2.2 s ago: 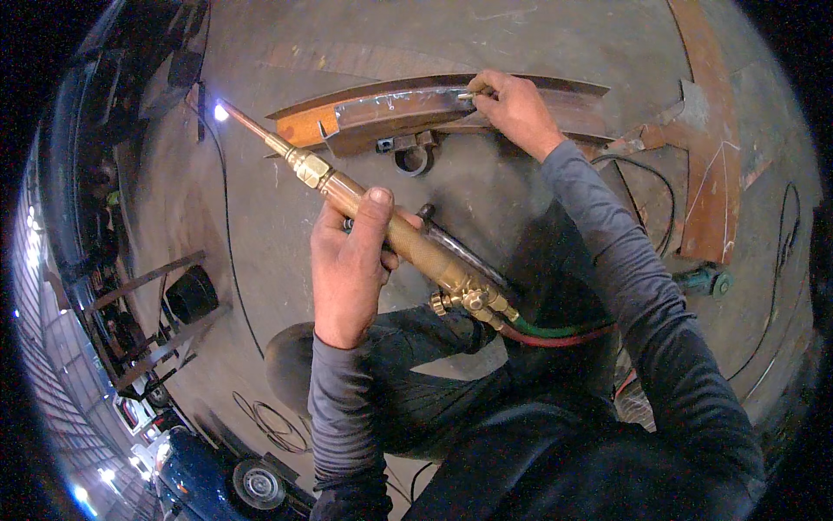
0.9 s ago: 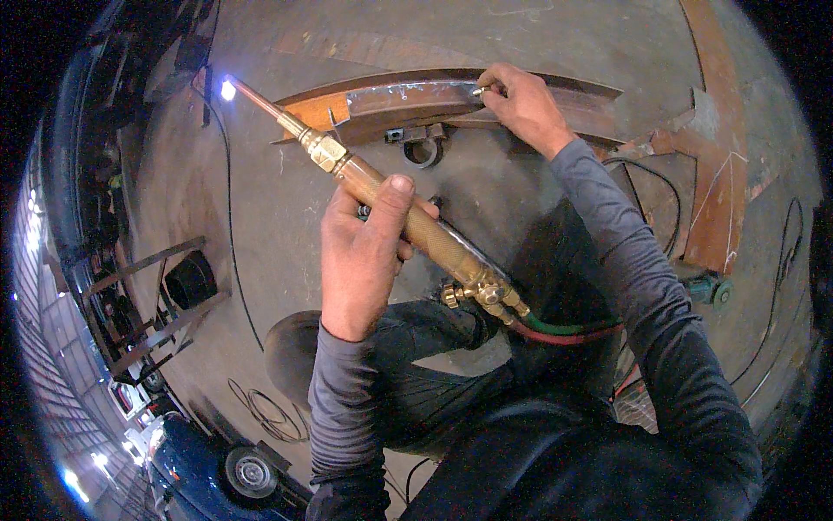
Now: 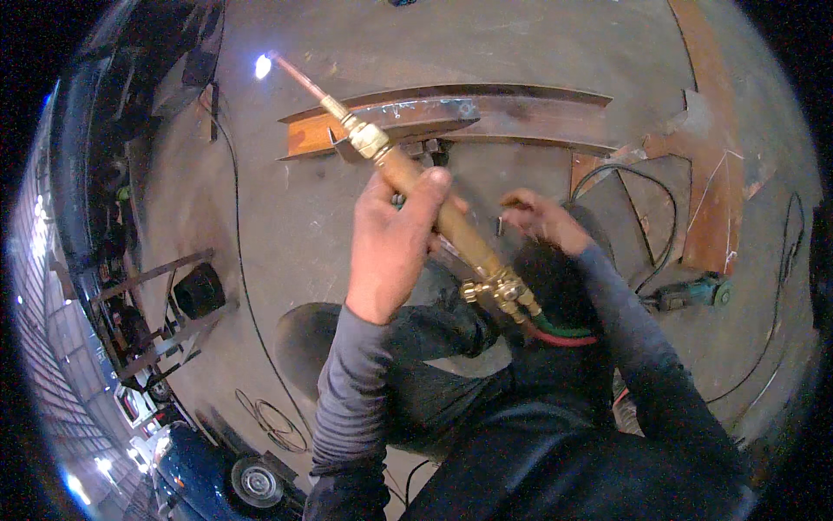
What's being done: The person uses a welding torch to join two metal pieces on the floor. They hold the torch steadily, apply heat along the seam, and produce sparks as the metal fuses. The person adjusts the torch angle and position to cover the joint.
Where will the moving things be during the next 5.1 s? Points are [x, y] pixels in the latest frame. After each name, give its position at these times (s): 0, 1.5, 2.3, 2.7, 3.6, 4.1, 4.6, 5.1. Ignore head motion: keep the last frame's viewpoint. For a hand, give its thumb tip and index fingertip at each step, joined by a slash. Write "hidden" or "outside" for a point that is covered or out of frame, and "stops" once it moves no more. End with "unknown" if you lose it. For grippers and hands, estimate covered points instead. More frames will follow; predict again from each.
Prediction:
brass gas torch with hoses: [433, 202] [564, 229] stops
left hand: [437, 167]/[434, 184] [582, 210]/[572, 218] [580, 210]/[567, 222] [578, 209]/[564, 222] [578, 211]/[564, 225] [580, 209]/[565, 221] stops
right hand: [509, 218]/[503, 206] [602, 339]/[614, 317] [601, 339]/[613, 318] [601, 336]/[614, 317] [603, 331]/[615, 310] [605, 330]/[617, 310] stops

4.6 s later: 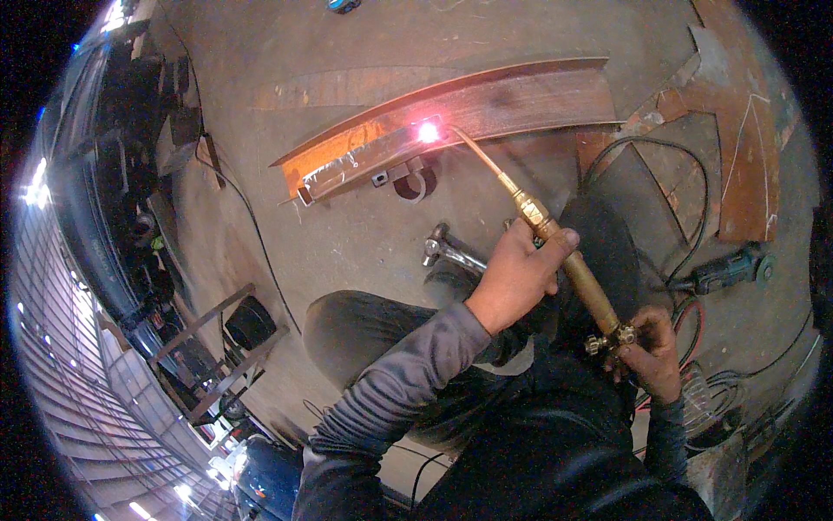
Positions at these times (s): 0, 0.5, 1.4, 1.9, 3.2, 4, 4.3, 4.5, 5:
brass gas torch with hoses: [562, 247] [562, 248] [562, 248] [559, 224] [577, 238] [573, 234] stops
left hand: [573, 233]/[558, 242] [570, 230]/[557, 239] [568, 228]/[558, 239] [548, 209]/[550, 222] [588, 234]/[575, 237] [579, 229]/[570, 238] stops
right hand: [621, 350]/[636, 322] [622, 349]/[635, 323] [621, 350]/[637, 324] [617, 356]/[632, 316] [645, 361]/[662, 333] [643, 350]/[659, 328] stops

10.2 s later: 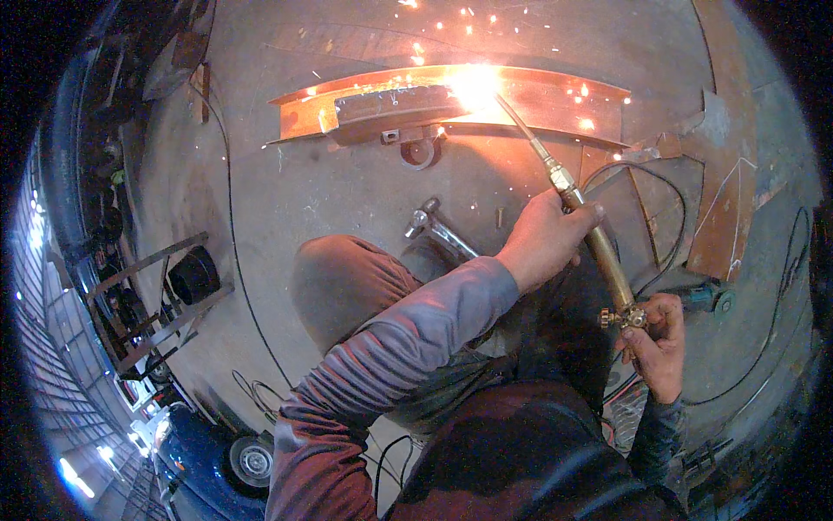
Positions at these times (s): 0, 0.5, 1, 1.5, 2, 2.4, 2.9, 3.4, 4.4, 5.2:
brass gas torch with hoses: [582, 214] [581, 214] [581, 215] [581, 216] [581, 213] [582, 213] [544, 225] [456, 259] [462, 242] [459, 239]
small steel bolt: [500, 218] [500, 218] [500, 218] [500, 218] [500, 218] [500, 218] hidden hidden [509, 104] [472, 95]
left hand: [597, 211]/[584, 226] [598, 209]/[582, 224] [600, 208]/[585, 226] [598, 209]/[584, 224] [597, 206]/[579, 222] [599, 209]/[579, 221] [560, 205]/[552, 215] [463, 230]/[468, 248] [475, 222]/[470, 234] [476, 227]/[473, 239]
right hand: [629, 330]/[646, 306] [630, 331]/[644, 307] [632, 330]/[649, 312] [633, 330]/[645, 310] [631, 329]/[646, 306] [627, 330]/[642, 306] [591, 355]/[605, 297] [501, 211]/[501, 197] [525, 105]/[521, 96] [482, 99]/[483, 86]

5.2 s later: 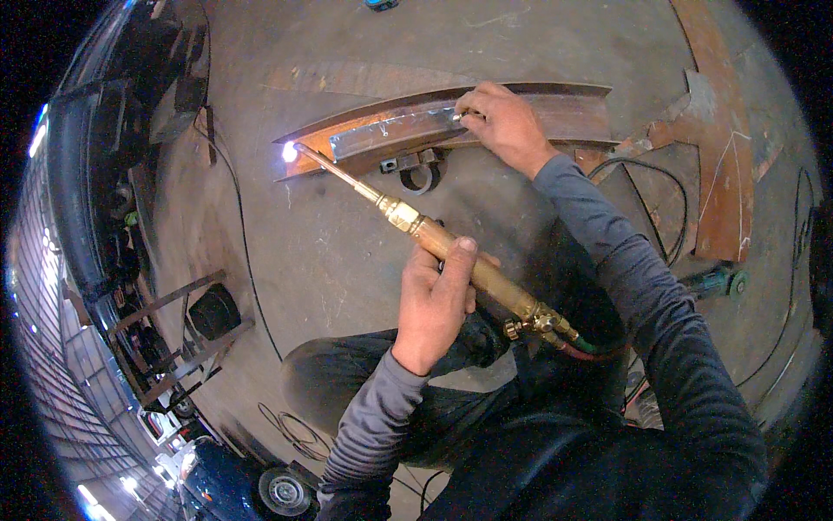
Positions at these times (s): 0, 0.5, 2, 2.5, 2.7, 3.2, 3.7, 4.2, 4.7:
brass gas torch with hoses: [456, 253] [460, 251] [547, 180] [616, 172] [634, 151] [645, 152] [651, 154] [661, 144] [769, 102]
small steel bolt: [458, 116] [459, 115] hidden hidden [488, 237] stops
left hand: [469, 239]/[470, 252] [473, 236]/[478, 248] [585, 201]/[553, 185] [295, 262]/[299, 249] [376, 318]/[375, 312] [421, 339]/[417, 334] [453, 320]/[446, 315] [456, 301]/[450, 292] [448, 292]/[441, 286]
right hand: [468, 118]/[467, 106] [472, 117]/[472, 104] [588, 338]/[577, 267] [616, 346]/[606, 297] [634, 337]/[627, 275] [647, 332]/[638, 265] [645, 346]/[649, 284] [667, 330]/[686, 251] [673, 313]/[733, 231]

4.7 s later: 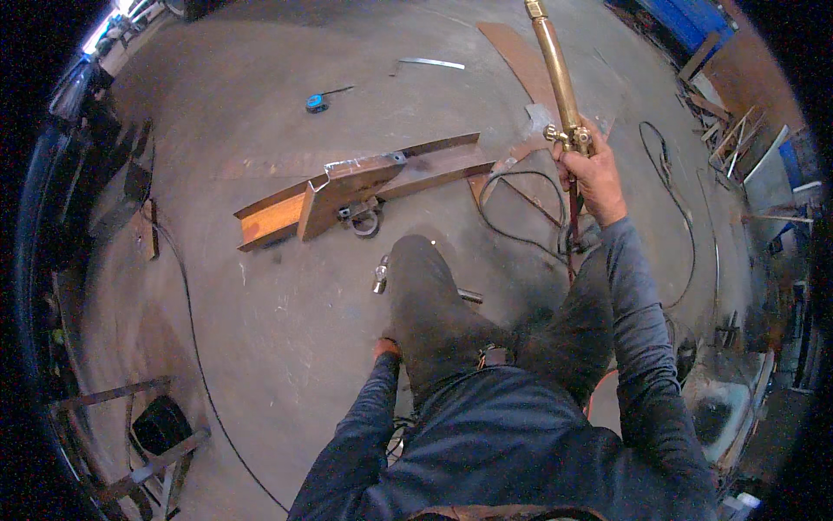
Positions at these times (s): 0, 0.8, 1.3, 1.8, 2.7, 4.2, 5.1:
brass gas torch with hoses: [554, 63] [517, 163] [465, 228] [455, 229] stops
left hand: [398, 342]/[389, 342] [360, 267]/[358, 267] [461, 211]/[465, 207] [452, 226]/[453, 214] stops
right hand: [566, 157]/[569, 120] [541, 264]/[535, 223] [510, 310]/[502, 276] [511, 295]/[514, 272] [511, 290]/[517, 271] stops

